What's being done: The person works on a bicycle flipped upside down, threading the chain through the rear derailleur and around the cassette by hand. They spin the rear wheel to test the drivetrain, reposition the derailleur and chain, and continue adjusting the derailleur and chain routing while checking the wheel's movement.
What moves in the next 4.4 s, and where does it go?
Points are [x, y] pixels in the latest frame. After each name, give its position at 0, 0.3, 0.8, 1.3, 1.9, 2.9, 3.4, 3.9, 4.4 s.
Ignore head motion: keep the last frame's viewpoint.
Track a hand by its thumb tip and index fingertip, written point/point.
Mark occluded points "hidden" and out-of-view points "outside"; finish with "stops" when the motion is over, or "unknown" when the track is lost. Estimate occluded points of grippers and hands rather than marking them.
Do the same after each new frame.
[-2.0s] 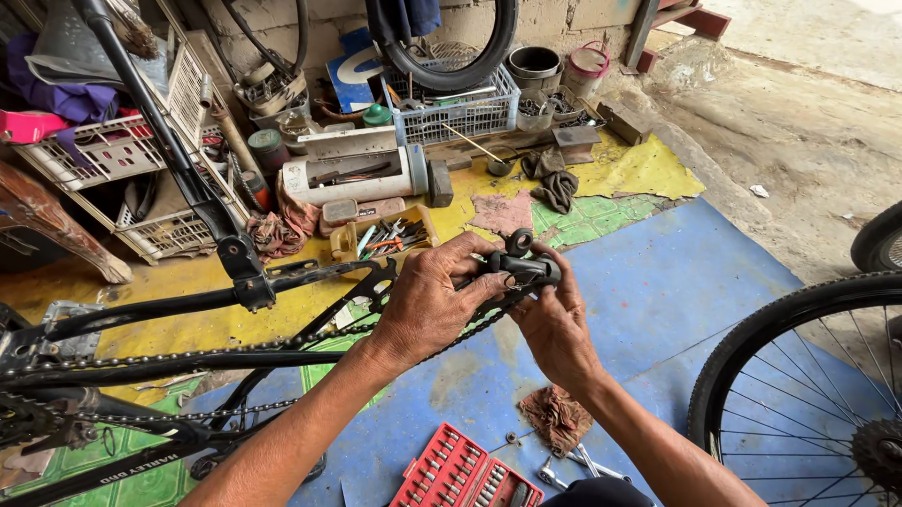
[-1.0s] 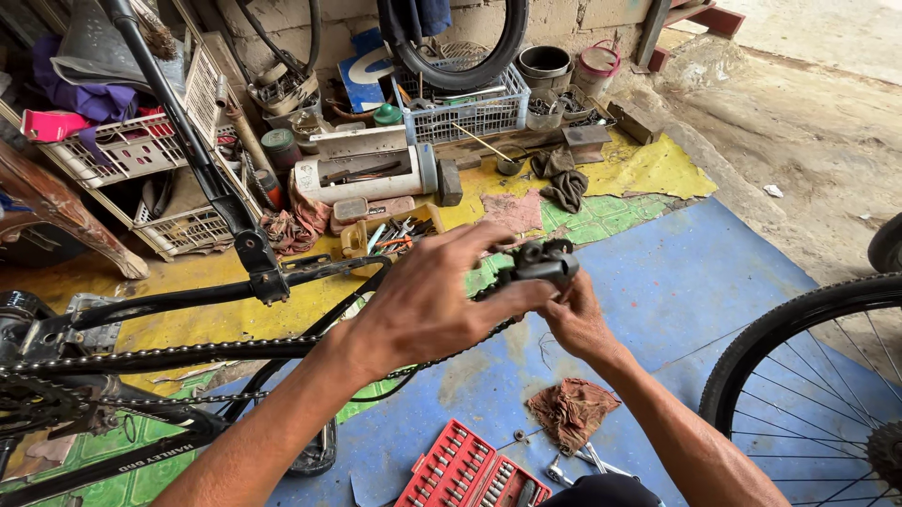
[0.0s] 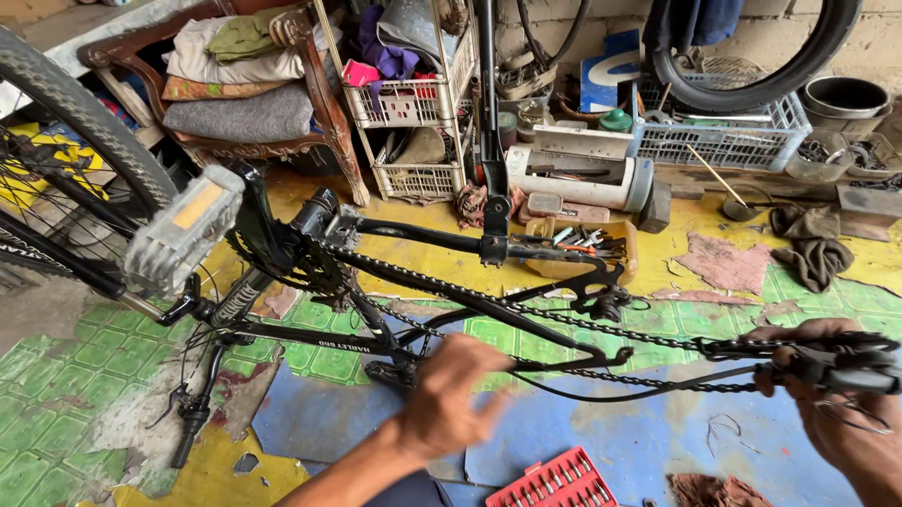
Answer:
black rear derailleur: [843, 366] [830, 350] [805, 348] [828, 342] [812, 342] [779, 367] hidden hidden hidden
bicycle chain: [543, 313] [520, 309] [470, 299] [472, 303] [575, 352] [480, 324] [492, 331] [494, 333] [466, 325]
left hand: [513, 385]/[500, 364] [456, 343]/[443, 314] [705, 322]/[699, 289] [874, 403]/[811, 325] [791, 350]/[774, 325] [766, 368]/[760, 352] [779, 421]/[787, 398] [796, 434]/[790, 388] [734, 428]/[781, 378]
right hand: [785, 363]/[800, 357] [816, 370]/[809, 334] [768, 365]/[773, 341] [766, 368]/[761, 370] [728, 380]/[714, 380] [815, 359]/[801, 349] [770, 380]/[752, 360] [773, 376]/[752, 351] [736, 407]/[738, 371]

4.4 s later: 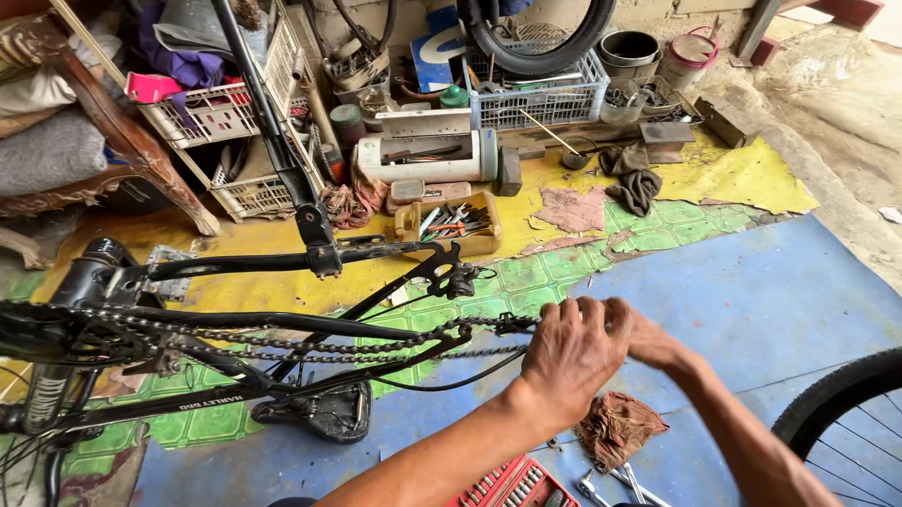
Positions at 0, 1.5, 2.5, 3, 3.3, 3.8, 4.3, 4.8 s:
black rear derailleur: hidden [533, 338] [514, 339] [500, 328] [494, 320] [493, 311] [498, 318] [513, 327]
bicycle chain: [324, 345] [293, 334] [274, 299] [272, 301] [275, 296] [277, 305] [282, 307] [296, 304]
left hand: [584, 365]/[606, 309] [507, 315]/[497, 303] [550, 307]/[530, 281] [459, 321]/[451, 285] [457, 317]/[448, 291] [476, 298]/[469, 269] [493, 293]/[482, 275] [516, 299]/[504, 278]
right hand: [591, 339]/[589, 305] [523, 362]/[537, 344] [530, 350]/[527, 344] [516, 336]/[513, 334] [510, 323]/[505, 324] [514, 320]/[510, 317] [509, 354]/[501, 314] [551, 354]/[565, 321]

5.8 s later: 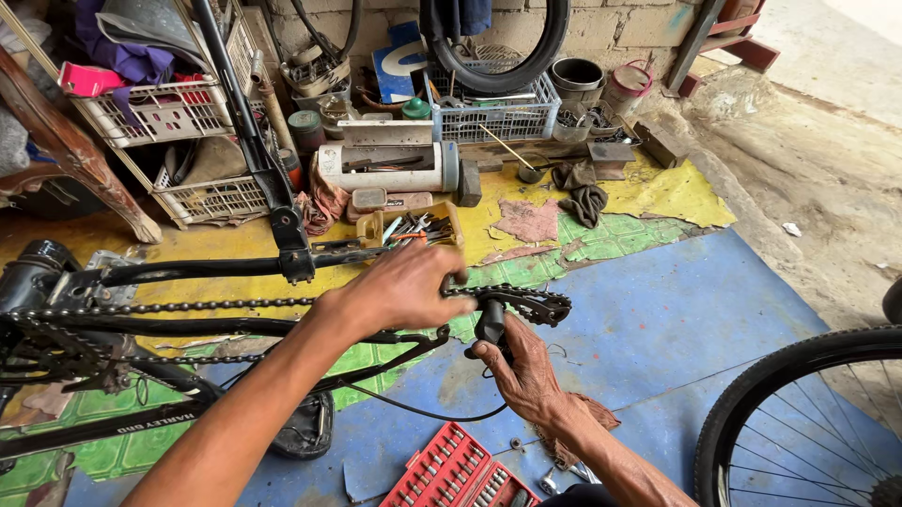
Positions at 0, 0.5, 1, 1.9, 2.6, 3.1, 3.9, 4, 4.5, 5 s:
black rear derailleur: [493, 320] [498, 329] [500, 330] [497, 317] [501, 337] [495, 335] [483, 324] [479, 323] [480, 300] [481, 303]
bicycle chain: [275, 303] [269, 302] [282, 305] [309, 272] [275, 307] [270, 312] [255, 314] [253, 316] [248, 305] [240, 307]
left hand: [466, 298]/[457, 284] [459, 285]/[448, 275] [460, 294]/[454, 275] [450, 262]/[463, 246] [450, 296]/[448, 288] [459, 303]/[449, 290] [459, 295]/[450, 282] [457, 297]/[449, 285] [455, 274]/[441, 264] [459, 277]/[440, 269]
right hand: [474, 345]/[491, 336] [481, 349]/[491, 341] [484, 349]/[494, 349] [483, 340]/[487, 338] [483, 355]/[483, 351] [479, 353]/[479, 352] [470, 337]/[463, 337] [468, 337]/[461, 336] [466, 318]/[460, 319] [466, 323]/[462, 325]

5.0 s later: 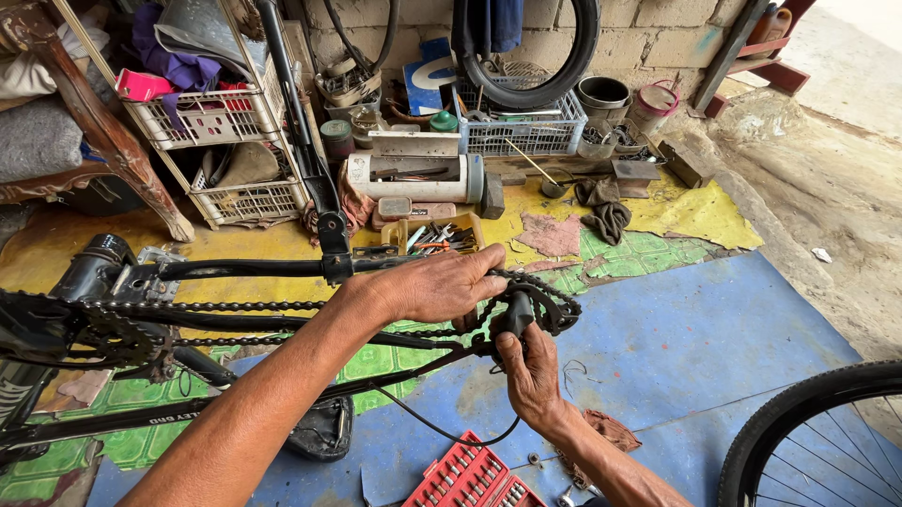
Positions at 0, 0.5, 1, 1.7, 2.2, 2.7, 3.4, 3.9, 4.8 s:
black rear derailleur: [517, 314] [518, 349] [519, 349] [511, 357] [504, 361] [510, 358] [513, 357] [455, 349] [497, 359]
bicycle chain: [289, 306] [301, 317] [303, 316] [300, 317] [302, 318] [304, 318] [356, 320] [485, 329] [494, 324]
rear wheel with cassette and disc rotor: [841, 458] [841, 458] [841, 458] [841, 458] [841, 458] [841, 458] [841, 458] [841, 458] outside
left hand: [500, 287]/[480, 278] [499, 321]/[484, 309] [501, 323]/[487, 309] [497, 326]/[482, 314] [498, 325]/[485, 316] [504, 324]/[485, 310] [495, 336]/[492, 314] [467, 335]/[456, 321] [473, 336]/[470, 314]
right hand: [502, 333]/[496, 335] [503, 370]/[505, 361] [505, 369]/[503, 366] [498, 374]/[498, 378] [491, 382]/[492, 383] [496, 379]/[494, 376] [506, 387]/[508, 362] outside outside

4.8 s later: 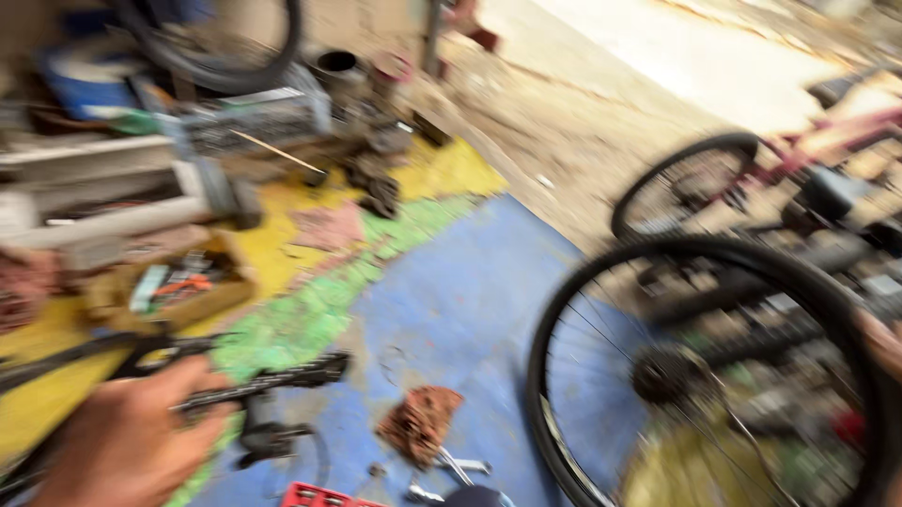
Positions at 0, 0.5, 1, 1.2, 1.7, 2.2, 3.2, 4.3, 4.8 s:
black rear derailleur: [265, 430] [263, 421] [271, 419] [267, 427] [276, 443] [274, 483] [272, 499] [266, 503] [258, 498]
bicycle chain: [247, 389] outside outside outside outside outside outside outside outside
rear wheel with cassette and disc rotor: [691, 383] [641, 373] [581, 361] [554, 355] [504, 287] [448, 293] [148, 455] outside outside
left hand: [219, 419]/[208, 391] [227, 395]/[207, 386] [243, 402]/[231, 380] [236, 406]/[225, 392] [243, 423]/[239, 419] [240, 464]/[243, 472] [232, 470]/[237, 483] [231, 482]/[236, 486] [223, 474]/[230, 479]

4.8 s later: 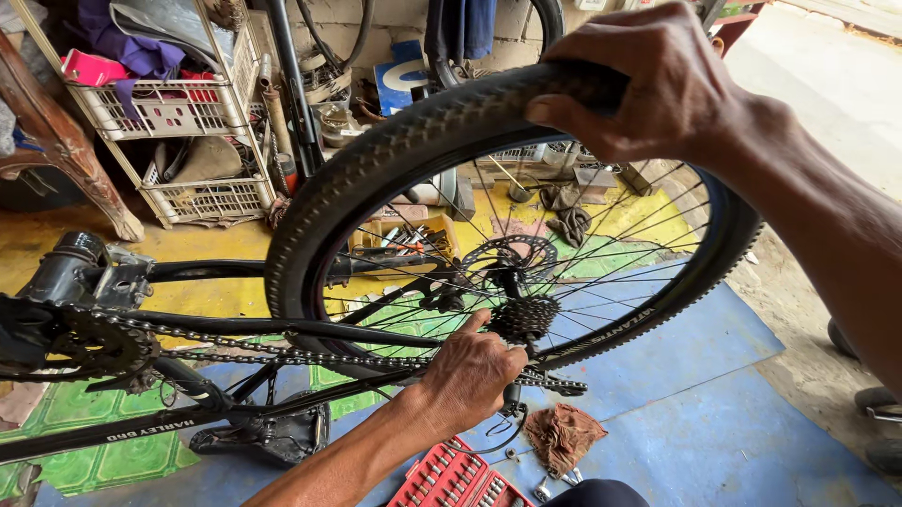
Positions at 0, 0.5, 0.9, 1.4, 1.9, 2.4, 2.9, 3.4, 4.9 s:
black rear derailleur: [512, 399] [513, 401] [511, 399] [515, 383] [519, 391] [521, 382] stops
bicycle chain: [303, 353] [312, 359] [307, 362] [294, 334] [313, 335] [316, 331] [338, 324] [337, 323] [320, 339]
rear wheel with cassette and disc rotor: [513, 279] [495, 286] [484, 283] [474, 283] [476, 286] [476, 276] [469, 282] [470, 281] [433, 290]
left hand: [490, 372]/[499, 377] [491, 369]/[500, 374] [494, 371]/[498, 375] [489, 351]/[494, 346] [493, 356]/[498, 350] [506, 353]/[508, 342] [508, 349]/[507, 334] [516, 351]/[525, 332] [511, 342]/[517, 323]
right hand: [541, 112]/[560, 79] [482, 111]/[516, 86] [447, 101]/[490, 80] [412, 106]/[453, 74] [432, 106]/[465, 76] [453, 83]/[479, 52] [452, 89]/[474, 56] [477, 85]/[496, 49] [416, 73]/[449, 39]

